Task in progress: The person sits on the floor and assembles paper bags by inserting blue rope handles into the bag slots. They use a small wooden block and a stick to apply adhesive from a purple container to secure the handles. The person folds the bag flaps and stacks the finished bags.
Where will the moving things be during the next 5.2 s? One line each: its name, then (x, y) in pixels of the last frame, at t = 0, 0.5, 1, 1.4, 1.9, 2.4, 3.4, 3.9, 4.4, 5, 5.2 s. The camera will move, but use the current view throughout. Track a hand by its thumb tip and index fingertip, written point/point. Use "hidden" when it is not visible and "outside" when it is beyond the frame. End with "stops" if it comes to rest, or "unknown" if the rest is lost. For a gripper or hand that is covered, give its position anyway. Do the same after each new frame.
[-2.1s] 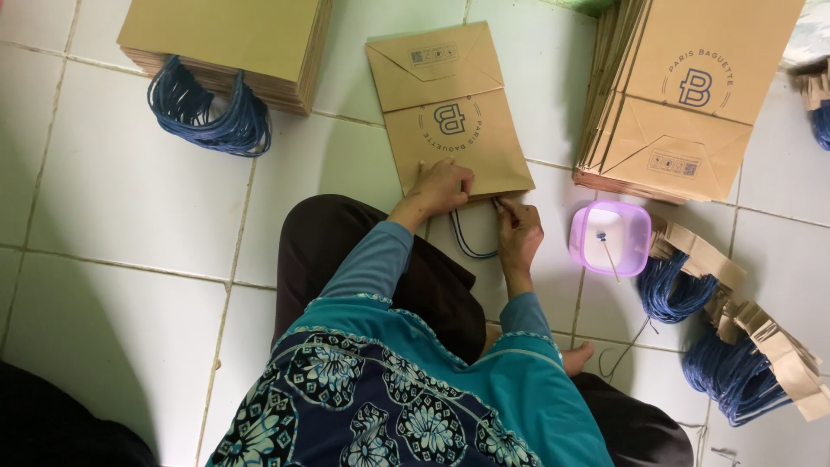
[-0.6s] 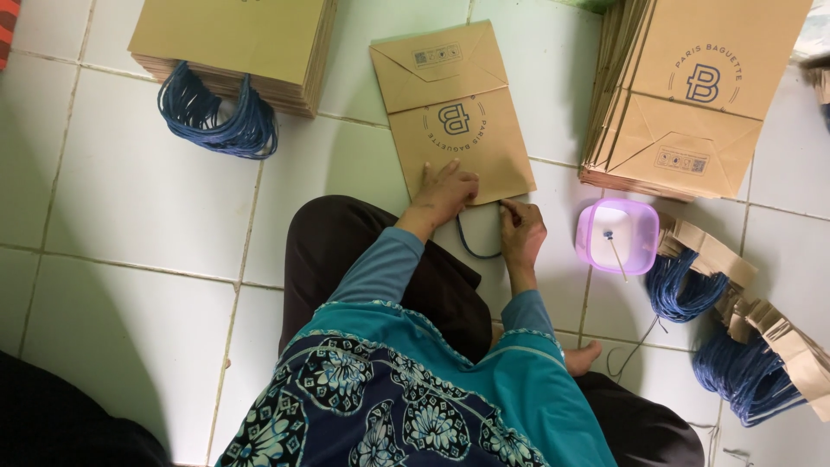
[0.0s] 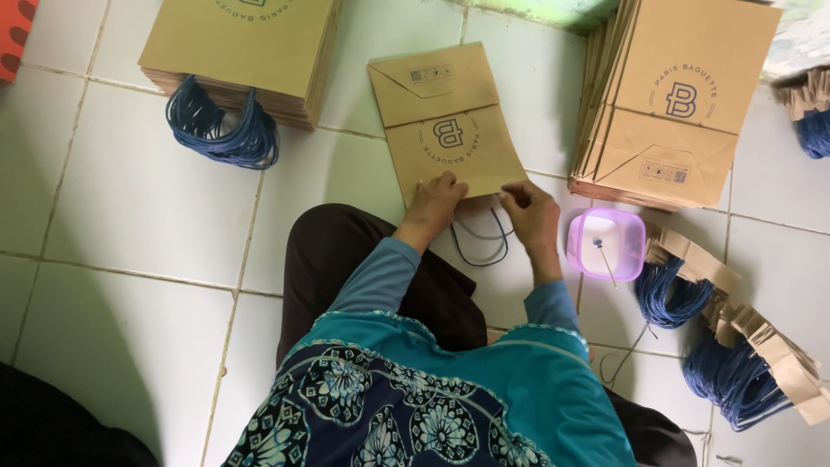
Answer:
brown paper bag with blue handles: (446, 125) (450, 131) (468, 143) (470, 144) (471, 144) (474, 143) (475, 144) (483, 132) stops
left hand: (447, 202)/(462, 194) (447, 190)/(455, 189) (440, 188)/(447, 184) (442, 187)/(449, 181) (435, 191)/(444, 185) (435, 188)/(444, 187) (446, 187)/(455, 184) (457, 222)/(470, 191) (477, 207)/(484, 179) stops
right hand: (502, 196)/(503, 186) (498, 188)/(495, 181) (500, 196)/(497, 193) (500, 196)/(497, 194) (501, 196)/(500, 196) (504, 196)/(504, 193) (503, 197)/(503, 194) (510, 219)/(496, 197) (503, 222)/(506, 195) (508, 221)/(515, 212) (478, 203)/(490, 180)

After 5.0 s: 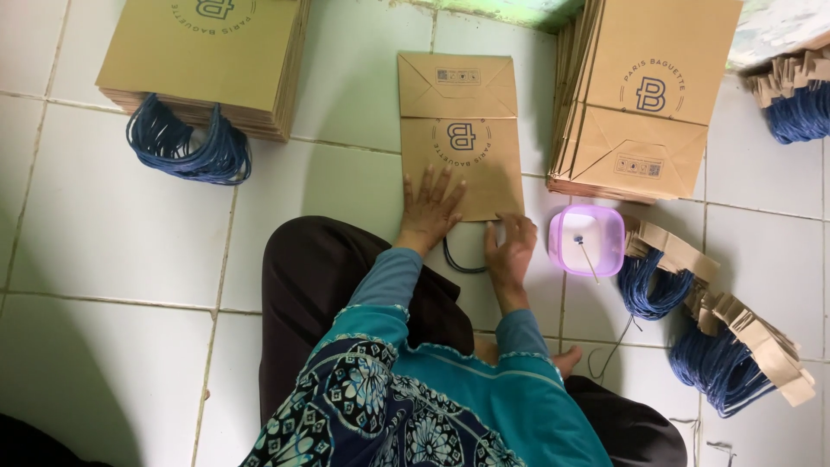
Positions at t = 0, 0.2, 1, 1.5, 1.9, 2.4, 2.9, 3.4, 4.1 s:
left hand: (461, 214)/(464, 184) (459, 211)/(465, 182) (462, 201)/(466, 173) (463, 196)/(462, 167) (463, 192)/(464, 167) (464, 198)/(466, 173) (468, 202)/(476, 176) (470, 204)/(476, 178) (468, 216)/(468, 187)
right hand: (491, 225)/(497, 215) (460, 208)/(471, 184) (460, 214)/(466, 187) (459, 215)/(467, 188) (462, 215)/(468, 188) (461, 214)/(469, 190) (468, 206)/(474, 182) (467, 209)/(479, 185) (465, 216)/(478, 194)

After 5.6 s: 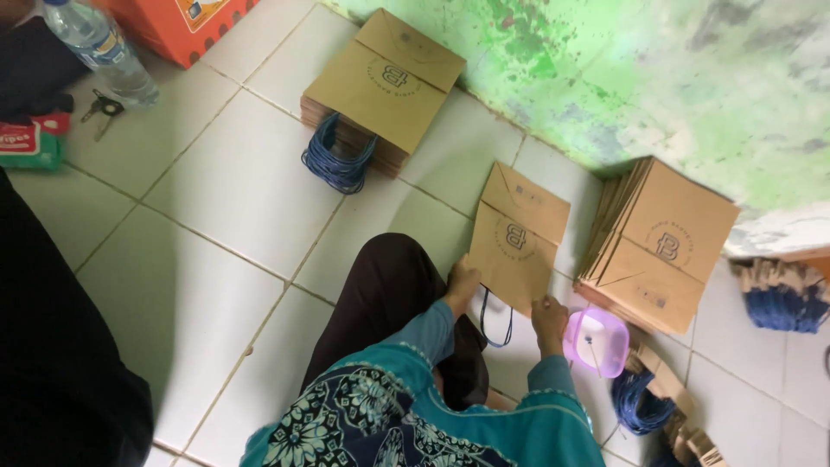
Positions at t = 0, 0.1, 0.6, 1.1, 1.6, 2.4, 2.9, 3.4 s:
brown paper bag with blue handles: (516, 237) (521, 235) (454, 90) (382, 76) stops
brown paper bag without handles: (667, 246) (667, 246) (667, 246) (667, 246) (667, 246) (667, 246) (670, 247) (619, 228)
left hand: (482, 274)/(472, 251) (485, 272)/(482, 245) (391, 101)/(382, 77) (304, 82)/(304, 76) (311, 74)/(302, 56) (607, 285)/(606, 252) (603, 289)/(602, 265) (605, 234)/(585, 169)
right hand: (532, 299)/(540, 296) (538, 299)/(547, 292) (479, 170)/(490, 166) (403, 146)/(423, 139) (427, 177)/(436, 175) (668, 340)/(689, 355) (645, 311)/(659, 319) (634, 318)/(644, 296)

